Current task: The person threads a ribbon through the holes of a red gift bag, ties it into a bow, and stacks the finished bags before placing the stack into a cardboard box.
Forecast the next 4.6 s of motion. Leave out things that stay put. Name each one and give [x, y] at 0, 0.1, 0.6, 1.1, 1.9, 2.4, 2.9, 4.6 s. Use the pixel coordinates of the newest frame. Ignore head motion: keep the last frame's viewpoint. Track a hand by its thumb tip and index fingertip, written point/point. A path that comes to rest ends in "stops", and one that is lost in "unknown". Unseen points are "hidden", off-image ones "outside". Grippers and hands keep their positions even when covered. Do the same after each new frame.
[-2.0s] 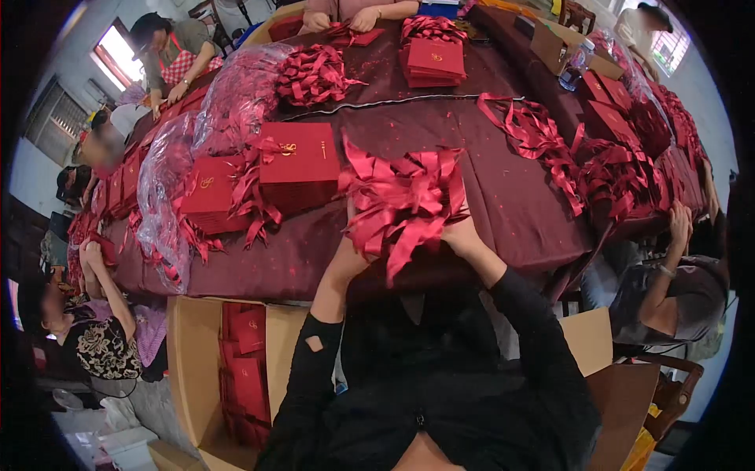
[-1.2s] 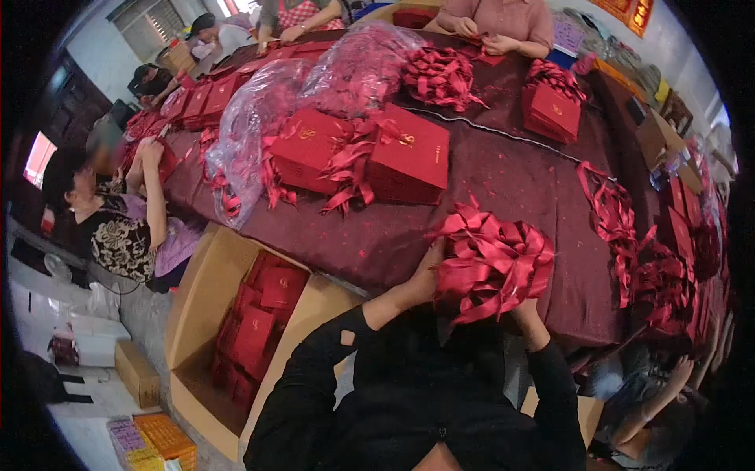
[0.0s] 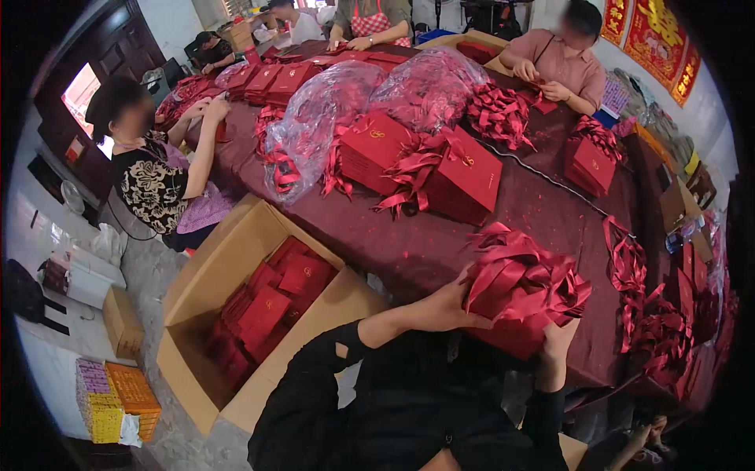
stack of red gift bags with ribbon handles: [521, 294] [523, 294] [520, 282] [505, 266] [514, 274] [511, 285] [510, 281] [492, 292]
left hand: [488, 326]/[497, 270] [491, 331]/[492, 260] [492, 314]/[489, 277] [484, 292]/[470, 253] [489, 290]/[482, 239] [488, 299]/[490, 251] [457, 252]/[482, 220] [472, 289]/[462, 254]
right hand: [539, 311]/[558, 281] [541, 313]/[563, 283] [542, 312]/[555, 295] [528, 302]/[521, 277] [508, 301]/[509, 276] [504, 321]/[501, 292] [502, 314]/[500, 289] [489, 312]/[474, 299]

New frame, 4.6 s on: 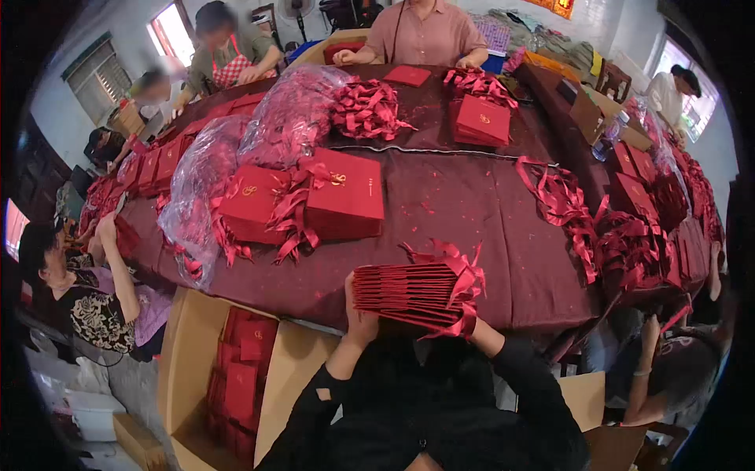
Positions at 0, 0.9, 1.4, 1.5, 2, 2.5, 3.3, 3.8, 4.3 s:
stack of red gift bags with ribbon handles: [415, 294] [418, 279] [414, 279] [415, 276] [424, 301] [454, 266] [437, 276] [437, 289] [436, 295]
left hand: [387, 306]/[367, 274] [397, 305]/[385, 269] [388, 296]/[389, 282] [388, 296]/[390, 283] [388, 311]/[389, 296] [326, 291]/[324, 263] [412, 301]/[397, 254] [407, 300]/[397, 268] [408, 305]/[396, 270]
right hand: [425, 312]/[405, 305] [425, 315]/[409, 289] [429, 315]/[414, 291] [429, 318]/[413, 292] [454, 300]/[434, 294] [473, 274]/[459, 271] [459, 305]/[441, 281] [447, 320]/[431, 302] [447, 323]/[428, 299]

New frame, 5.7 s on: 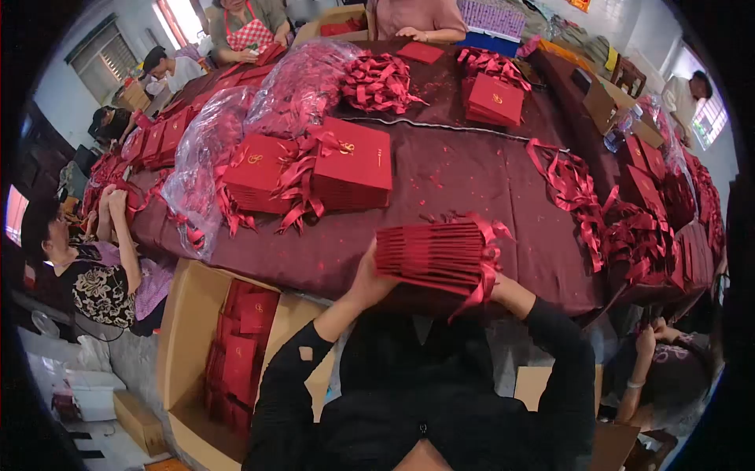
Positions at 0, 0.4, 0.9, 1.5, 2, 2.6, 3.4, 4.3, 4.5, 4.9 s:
stack of red gift bags with ribbon handles: [436, 257] [427, 262] [386, 275] [418, 272] [427, 262] [438, 275] [440, 253] [436, 247] [427, 241] [433, 239]
bunch of loose red ribbons: [571, 187] [571, 187] [574, 200] stops
left hand: [405, 273]/[401, 246] [387, 268]/[387, 242] [342, 285]/[366, 265] [388, 276]/[388, 251] [401, 275]/[392, 241] [409, 291]/[404, 258] [413, 273]/[407, 241] [414, 268]/[404, 237] [412, 249]/[407, 232] [404, 265]/[399, 231]
right hand: [453, 300]/[435, 278] [475, 276]/[457, 251] [556, 217]/[551, 205] [545, 243]/[555, 202] [458, 316]/[456, 261] [455, 302]/[450, 276] [455, 296]/[449, 266] [456, 282]/[455, 252] [458, 245]/[454, 222] [462, 264]/[455, 225]

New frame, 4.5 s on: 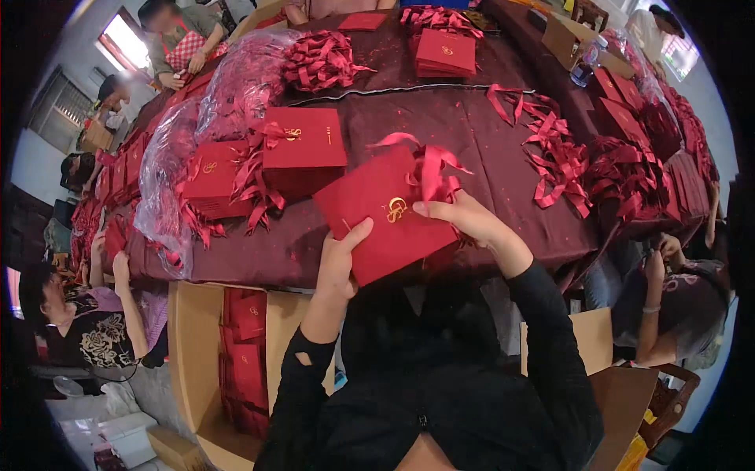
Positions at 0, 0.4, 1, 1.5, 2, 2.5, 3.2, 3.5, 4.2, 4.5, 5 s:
stack of red gift bags with ribbon handles: [387, 212] [392, 208] [398, 201] [402, 198] [403, 206] [396, 212] [389, 212] [382, 216] [435, 195] [437, 193] [441, 195]
left hand: [371, 223]/[366, 206] [369, 241]/[357, 208] [379, 230]/[366, 201] [385, 226]/[367, 195] [387, 238]/[359, 195] [389, 251]/[323, 183] [372, 245]/[335, 196] [362, 251]/[322, 200] [325, 262]/[332, 247] [244, 254]/[254, 235] [146, 280]/[155, 264]
right hand: [418, 211]/[413, 186] [428, 230]/[413, 190] [418, 230]/[401, 213] [418, 227]/[401, 209] [417, 233]/[401, 215] [415, 235]/[398, 214] [406, 240]/[392, 211] [404, 232]/[394, 191] [458, 204]/[443, 193] [461, 202]/[445, 187] [467, 204]/[452, 193]

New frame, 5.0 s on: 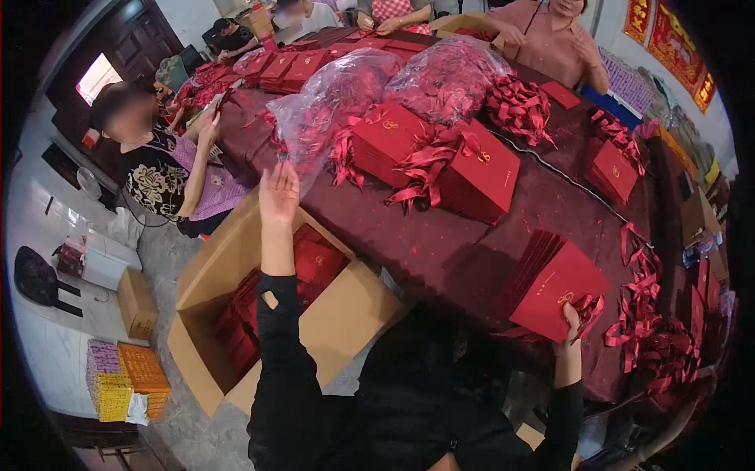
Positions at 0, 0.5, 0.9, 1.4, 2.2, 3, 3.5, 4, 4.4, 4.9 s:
stack of red gift bags with ribbon handles: [554, 286] [550, 286] [552, 287] [570, 305] [540, 280] [550, 279] [536, 269] [537, 273] [544, 275] [544, 279]
single red gift bag: hidden [242, 143] [255, 144] [530, 258] [520, 292] [521, 290] hidden hidden hidden hidden
left hand: [263, 168]/[280, 162] [226, 146]/[251, 133] [254, 159]/[267, 149] [492, 281]/[499, 265] [504, 296]/[502, 285] [492, 292]/[478, 276] [512, 290]/[507, 225] [523, 286]/[514, 231] [527, 284]/[514, 229] [521, 298]/[517, 239]
right hand: [568, 306]/[561, 290] [567, 304]/[559, 286] [562, 303]/[560, 286] [552, 312]/[551, 295] [539, 315]/[547, 296] [542, 322]/[562, 296] [534, 311]/[533, 285] [529, 313]/[533, 285] [542, 324]/[541, 305] [531, 309]/[539, 286]

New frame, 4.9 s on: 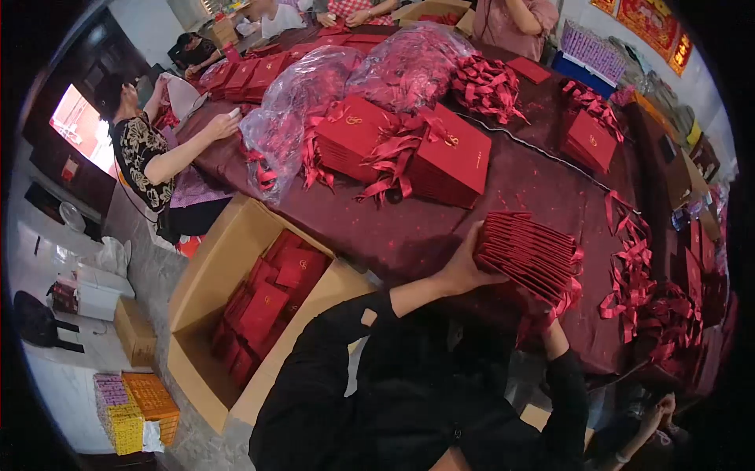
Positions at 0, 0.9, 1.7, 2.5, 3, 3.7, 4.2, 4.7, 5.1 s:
stack of red gift bags with ribbon handles: [527, 258] [513, 274] [526, 292] [484, 307] [395, 253] [189, 188] [179, 207] [177, 206] [185, 207]
left hand: [505, 280]/[493, 220] [485, 274]/[496, 256] [495, 314]/[493, 266] [453, 341]/[460, 308] [359, 282]/[363, 238] [180, 222]/[190, 198] [177, 237]/[181, 218] [176, 236]/[180, 218] [182, 235]/[188, 215]
right hand: [519, 289]/[524, 265] [516, 298]/[511, 279] [521, 314]/[536, 279] [486, 331]/[482, 301] [561, 308]/[536, 261] [538, 296]/[546, 278] stops

